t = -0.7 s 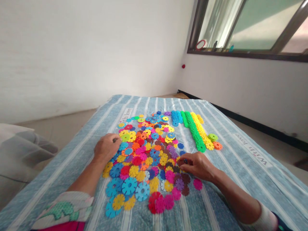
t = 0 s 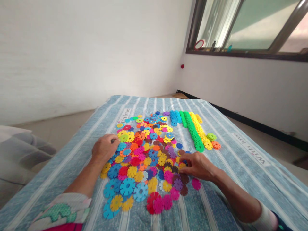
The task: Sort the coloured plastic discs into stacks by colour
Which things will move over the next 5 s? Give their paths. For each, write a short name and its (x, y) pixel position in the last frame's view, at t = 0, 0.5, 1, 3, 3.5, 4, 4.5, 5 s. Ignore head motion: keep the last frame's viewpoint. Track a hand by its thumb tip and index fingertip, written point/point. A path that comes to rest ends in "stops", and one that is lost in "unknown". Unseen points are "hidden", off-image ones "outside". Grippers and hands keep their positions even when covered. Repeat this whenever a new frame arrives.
yellow plastic disc: (182, 167) (185, 164) (179, 160) (204, 121) (199, 121) stops
right hand: (182, 170)/(181, 168) (185, 168)/(187, 167) (180, 160)/(183, 163) (202, 122)/(205, 122) (198, 122)/(200, 121) (199, 123)/(200, 121) (197, 124)/(200, 123) (200, 124)/(200, 123)

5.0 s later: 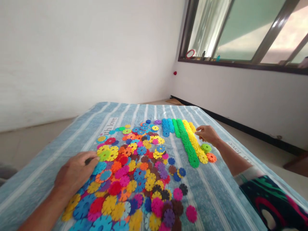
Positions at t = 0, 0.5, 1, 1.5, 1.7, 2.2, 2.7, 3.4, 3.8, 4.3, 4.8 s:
dark blue plastic disc: (182, 172) (183, 172) (183, 172) (185, 170) (182, 169) (174, 166) (172, 162) stops
right hand: (195, 134)/(195, 133) (172, 188)/(168, 191) (182, 181)/(178, 178) (183, 179)/(182, 175) (177, 174)/(176, 171) (171, 173)/(169, 164) (183, 175)/(180, 169) (178, 178)/(179, 176) (175, 170)/(177, 172) (175, 168)/(177, 171) (174, 172)/(174, 171)

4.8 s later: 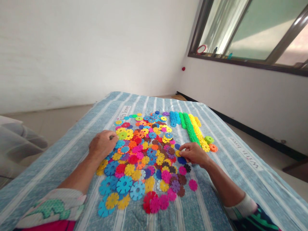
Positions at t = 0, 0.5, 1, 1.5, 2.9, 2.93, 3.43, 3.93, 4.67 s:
yellow plastic disc: (179, 153) (178, 154) (180, 153) (179, 154) (179, 153) (179, 153) (181, 155) (183, 151) (199, 124)
right hand: (179, 154)/(178, 154) (179, 155)/(179, 153) (180, 151)/(182, 152) (180, 153)/(180, 154) (178, 156)/(176, 154) (178, 157)/(177, 154) (181, 156)/(182, 157) (184, 152)/(185, 152) (200, 126)/(200, 125)

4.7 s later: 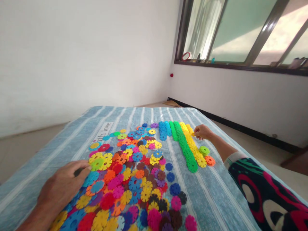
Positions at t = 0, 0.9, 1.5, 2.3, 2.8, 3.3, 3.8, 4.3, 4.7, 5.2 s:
yellow plastic disc: hidden hidden hidden (166, 208) hidden hidden hidden (166, 226) (158, 213) (158, 212)
right hand: (194, 136)/(195, 135) (196, 135)/(193, 132) (167, 185)/(164, 190) (168, 223)/(164, 216) (172, 221)/(167, 222) (170, 223)/(171, 219) (170, 225)/outside (175, 221)/(177, 224) (165, 212)/(164, 213) (161, 221)/(154, 214)

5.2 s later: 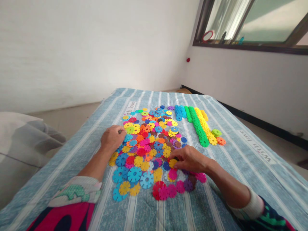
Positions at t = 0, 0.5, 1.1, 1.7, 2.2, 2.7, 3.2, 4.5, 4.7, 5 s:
yellow plastic disc: (173, 164) (173, 162) (207, 116) (205, 119) (206, 119) (205, 119) hidden hidden hidden hidden
right hand: (176, 168)/(170, 164) (176, 164)/(178, 165) (206, 118)/(208, 118) (205, 121)/(207, 119) (205, 121)/(204, 118) (207, 119)/(206, 117) (178, 162)/(177, 165) (175, 178)/(173, 175) (175, 177)/(174, 174) (173, 178)/(177, 176)

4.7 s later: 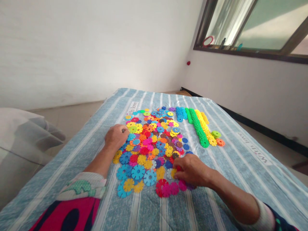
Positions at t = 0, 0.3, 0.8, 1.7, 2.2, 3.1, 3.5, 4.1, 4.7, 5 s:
yellow plastic disc: (174, 173) (174, 174) (179, 151) (175, 159) (183, 156) (183, 162) stops
right hand: (176, 175)/(176, 173) (175, 176)/(179, 174) (179, 152)/(183, 155) (179, 161)/(182, 163) (187, 158)/(189, 160) (189, 162)/(191, 164) (186, 162)/(188, 160) (185, 164)/(185, 161) (188, 165)/(192, 163) (186, 164)/(185, 164)

